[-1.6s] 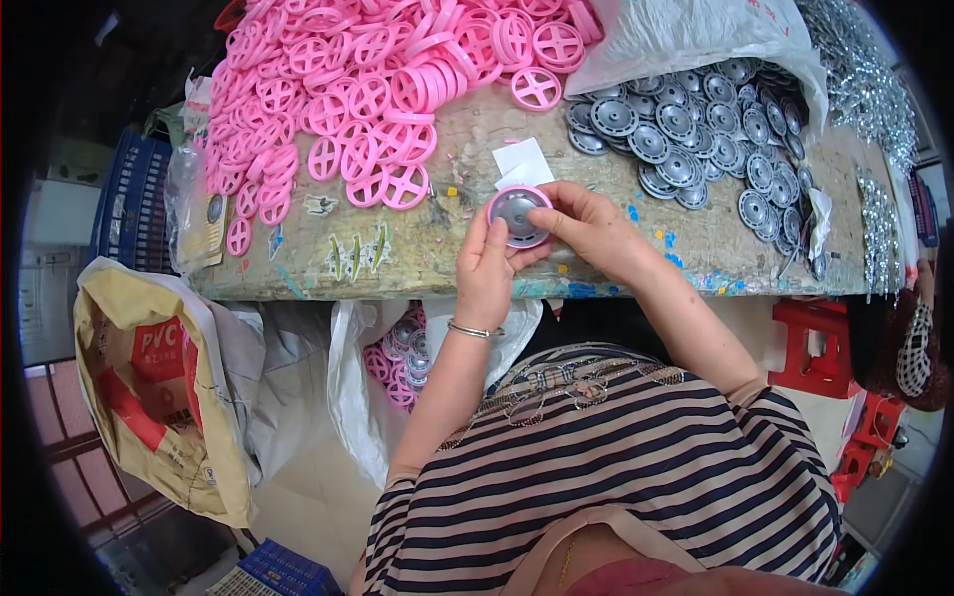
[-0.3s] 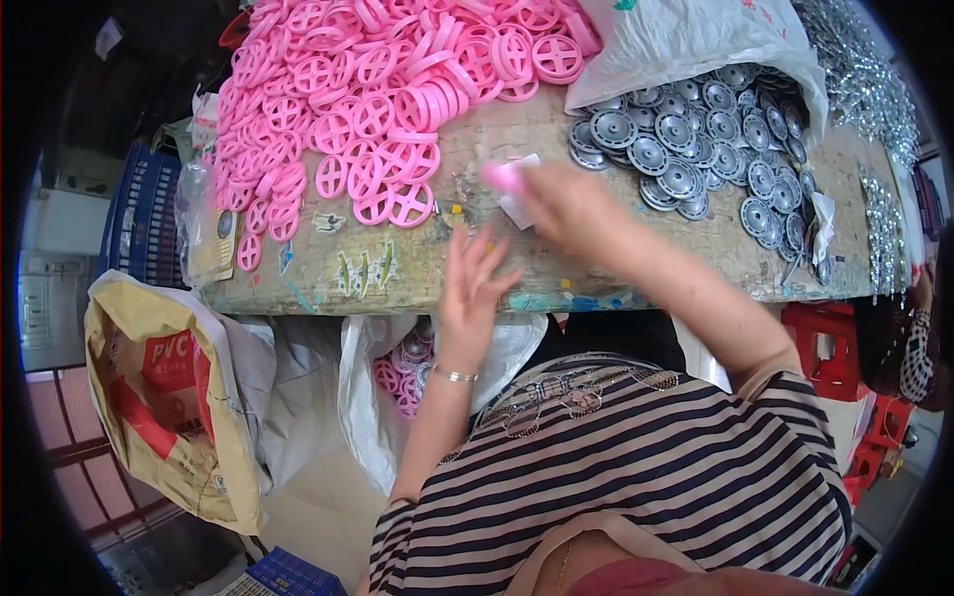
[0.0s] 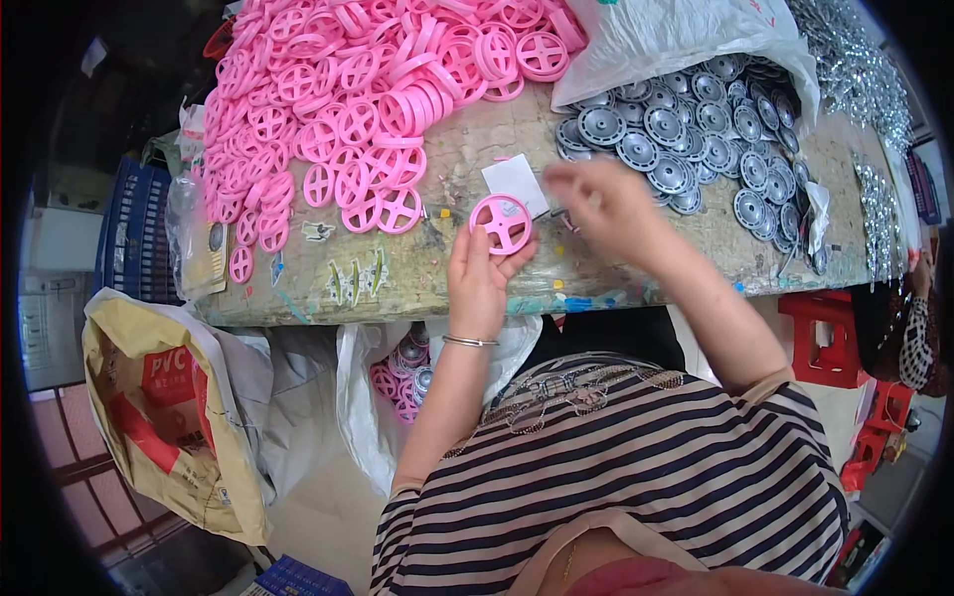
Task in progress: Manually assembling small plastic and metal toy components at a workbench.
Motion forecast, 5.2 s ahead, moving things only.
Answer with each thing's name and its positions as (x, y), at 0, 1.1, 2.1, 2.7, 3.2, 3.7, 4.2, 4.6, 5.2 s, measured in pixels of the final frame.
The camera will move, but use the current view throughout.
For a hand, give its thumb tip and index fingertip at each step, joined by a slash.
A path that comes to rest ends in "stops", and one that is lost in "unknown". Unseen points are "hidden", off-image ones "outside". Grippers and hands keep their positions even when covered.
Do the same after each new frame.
pink spoked wheel: (541, 54) (541, 54) (540, 66) (521, 228) (520, 230) (519, 226) (514, 230) (515, 237) (420, 355)
gray hubcap disc: hidden hidden hidden (635, 147) (631, 140) (524, 223) (517, 233) (518, 238) (426, 358)
left hand: (478, 229)/(493, 210) (507, 238)/(506, 205) (415, 337)/(417, 326) (497, 231)/(508, 211) (501, 234)/(509, 212) (515, 238)/(515, 205) (511, 238)/(512, 207) (493, 241)/(499, 218) (398, 356)/(403, 340)
right hand: (559, 207)/(549, 165) (523, 224)/(521, 207) (537, 81)/(548, 41) (635, 157)/(634, 127) (623, 148)/(625, 121) (531, 220)/(526, 187) (522, 233)/(520, 218) (519, 239)/(517, 225) (453, 243)/(450, 201)

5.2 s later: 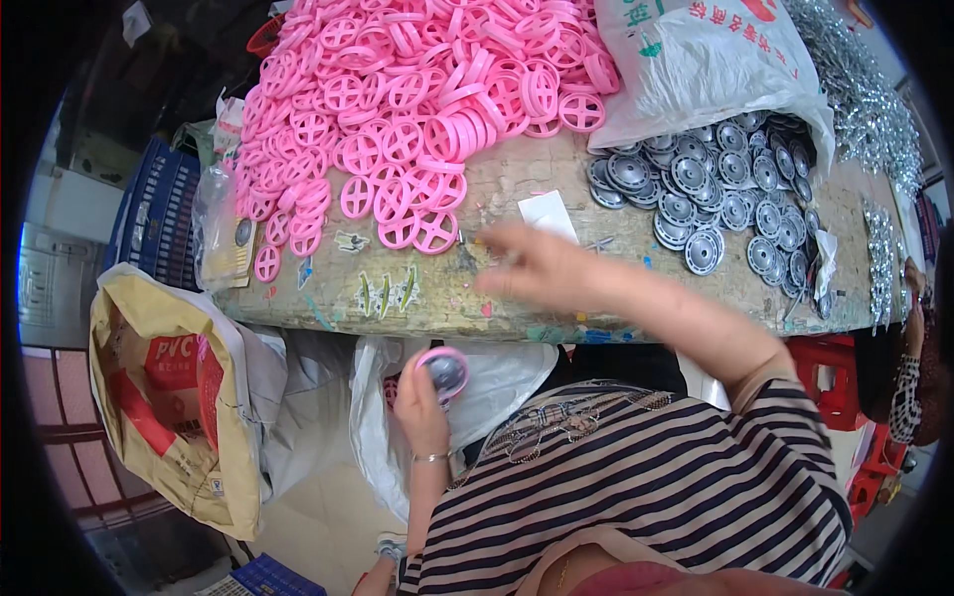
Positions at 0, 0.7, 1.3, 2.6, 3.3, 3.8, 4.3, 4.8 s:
pink spoked wheel: (581, 112) (581, 112) (578, 109) (544, 273) (438, 364) hidden hidden hidden
gray hubcap disc: hidden hidden hidden (546, 270) (440, 364) hidden hidden hidden
pink spoked wheel: (435, 231) (435, 231) (435, 231) (435, 231) (435, 231) (474, 242) (530, 267) (527, 258)
gray hubcap disc: hidden hidden hidden hidden hidden hidden (627, 169) (587, 198)
left hand: (417, 371)/(422, 356) (434, 357)/(429, 336) (457, 352)/(453, 324) (531, 281)/(535, 250) (420, 353)/(422, 337) (445, 333)/(443, 307) (518, 259)/(527, 245) (530, 272)/(519, 236)
right hand: (485, 269)/(483, 227) (531, 244)/(529, 222) (575, 140)/(576, 128) (552, 270)/(551, 236) (490, 263)/(491, 246) (481, 267)/(492, 253) (623, 178)/(636, 154) (583, 203)/(578, 192)

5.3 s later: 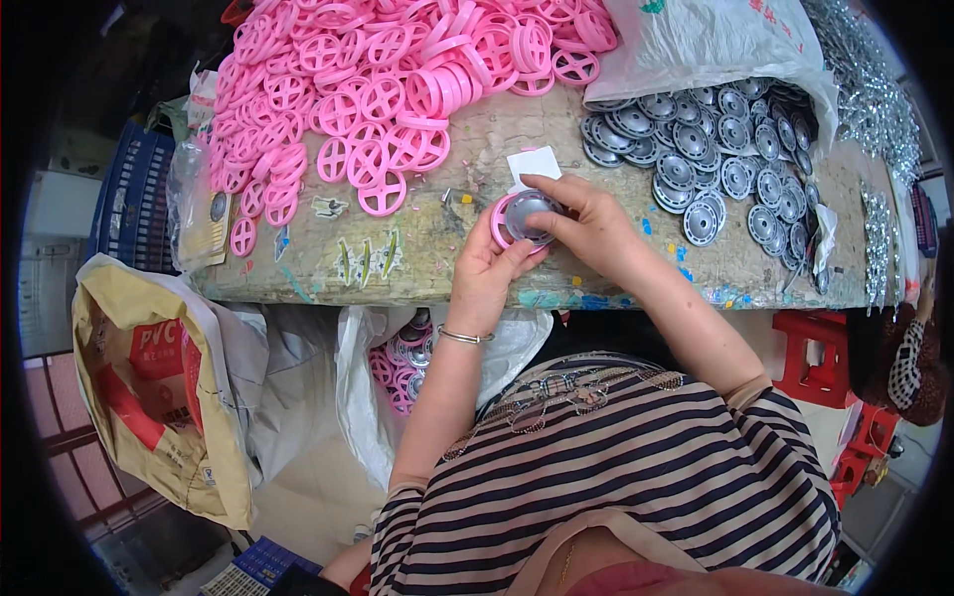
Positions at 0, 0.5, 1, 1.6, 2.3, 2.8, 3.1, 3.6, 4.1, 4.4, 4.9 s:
pink spoked wheel: (520, 222) (524, 233) (412, 368) hidden hidden hidden hidden hidden hidden hidden hidden
gray hubcap disc: (531, 216) (524, 236) (413, 370) hidden hidden hidden hidden hidden hidden hidden hidden
pink spoked wheel: hidden hidden hidden (512, 146) (536, 235) (521, 219) (520, 222) (532, 228) (523, 242) (524, 241) (407, 329)
gray hubcap disc: hidden hidden hidden hidden (619, 125) (619, 127) (576, 168) (532, 232) (521, 247) (522, 249) (412, 332)
left hand: (527, 240)/(514, 197) (521, 247)/(510, 201) (389, 366)/(391, 358) (491, 267)/(488, 241) (517, 224)/(528, 205) (501, 223)/(514, 201) (508, 228)/(512, 201) (520, 232)/(526, 201) (544, 255)/(502, 193) (535, 242)/(529, 212) (406, 325)/(401, 303)
right hand: (537, 221)/(528, 180) (523, 232)/(521, 221) (450, 134)/(412, 101) (538, 167)/(526, 139) (619, 129)/(633, 104) (612, 137)/(630, 104) (585, 174)/(575, 142) (539, 235)/(539, 217) (524, 243)/(518, 232) (525, 241)/(517, 230) (506, 164)/(521, 104)

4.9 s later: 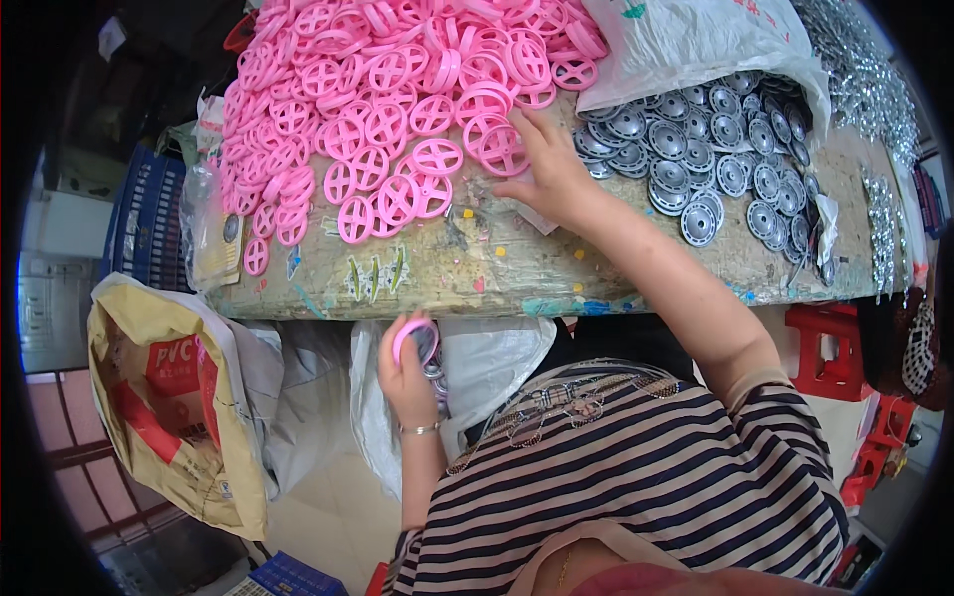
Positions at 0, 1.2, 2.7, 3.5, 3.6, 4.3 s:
pink spoked wheel: (505, 150) (522, 232) (532, 236) (431, 347) (425, 358) hidden
gray hubcap disc: hidden (615, 121) (538, 234) (431, 352) (425, 362) hidden
pink spoked wheel: hidden (494, 120) (494, 120) (494, 120) (496, 117) (543, 238)
left hand: (415, 337)/(410, 316) (499, 235)/(513, 215) (539, 255)/(518, 211) (410, 334)/(417, 322) (403, 343)/(411, 334) (525, 235)/(529, 214)
right hand: (504, 178)/(514, 119) (606, 126)/(626, 105) (554, 237)/(539, 200) (511, 155)/(513, 138) (505, 142)/(507, 124) (577, 253)/(578, 228)

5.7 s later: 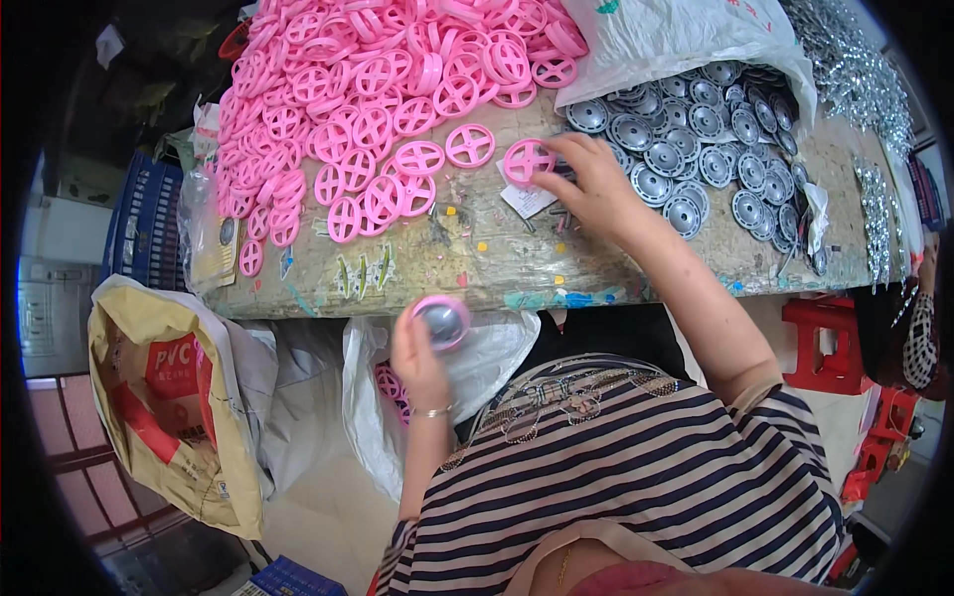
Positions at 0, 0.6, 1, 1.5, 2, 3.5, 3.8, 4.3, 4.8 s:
pink spoked wheel: (528, 162) (503, 256) (519, 232) (516, 229) (509, 231) hidden hidden hidden hidden
gray hubcap disc: hidden (555, 149) (560, 138) (530, 125) (507, 225) hidden hidden hidden hidden
pink spoked wheel: (470, 145) (470, 145) (470, 145) (470, 145) (470, 145) (468, 238) (510, 219) (494, 238) (527, 242)
gray hubcap disc: hidden hidden hidden hidden hidden (577, 133) (575, 134) (546, 152) (543, 212)
left hand: (419, 321)/(419, 302) (484, 242)/(477, 221) (489, 220)/(506, 201) (488, 224)/(507, 211) (490, 228)/(503, 212) (459, 258)/(454, 229) (487, 222)/(497, 202) (487, 228)/(492, 208) (510, 232)/(515, 212)
right hand: (540, 179)/(549, 149) (517, 279)/(503, 222) (564, 150)/(564, 134) (558, 128)/(547, 115) (541, 261)/(517, 235) (484, 262)/(491, 249) (570, 147)/(575, 128) (554, 154)/(546, 129) (546, 210)/(536, 181)

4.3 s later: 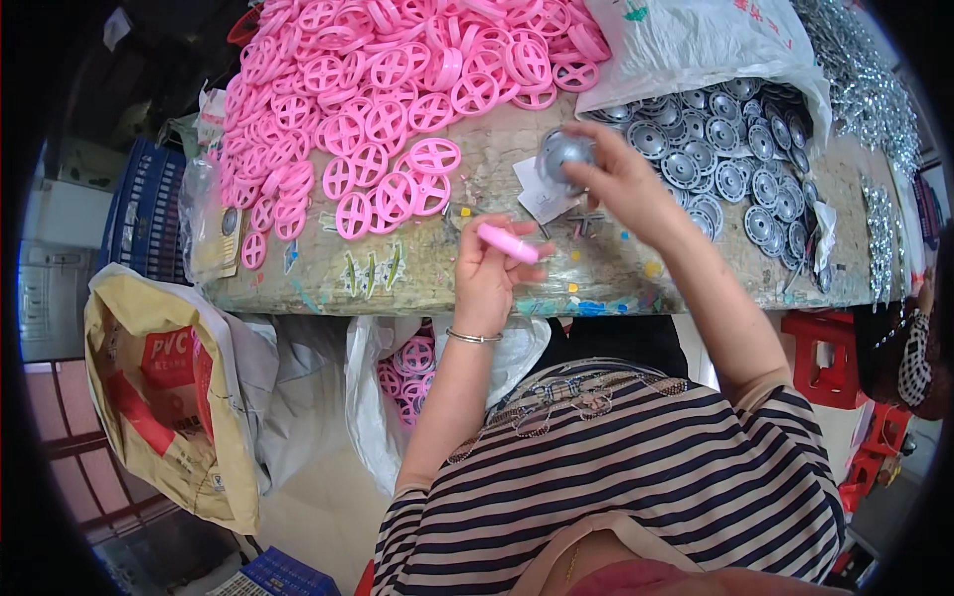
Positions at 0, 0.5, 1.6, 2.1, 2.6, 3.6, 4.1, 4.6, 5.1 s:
pink spoked wheel: (507, 243) (540, 247) (529, 239) (421, 324) hidden hidden hidden hidden hidden
gray hubcap disc: (566, 158) (562, 220) (531, 243) (421, 327) hidden hidden hidden hidden hidden
pink spoked wheel: (434, 155) (434, 155) (434, 155) (434, 155) (471, 192) (507, 223) (470, 262) hidden hidden
gray hubcap disc: hidden hidden hidden hidden hidden (510, 223) (473, 263) hidden hidden
pink spoked wheel: hidden hidden hidden hidden (427, 188) (427, 188) (427, 188) (422, 163) (517, 242)
left hand: (500, 232)/(506, 211) (523, 236)/(529, 216) (511, 239)/(514, 214) (399, 326)/(400, 307) (453, 281)/(420, 250) unknown
right hand: (572, 160)/(565, 134) (563, 217)/(552, 186) (531, 241)/(531, 230) (467, 192)/(465, 181) (484, 185)/(480, 181) (522, 218)/(510, 185) (480, 230)/(479, 212) (434, 162)/(439, 148) (578, 169)/(579, 140)

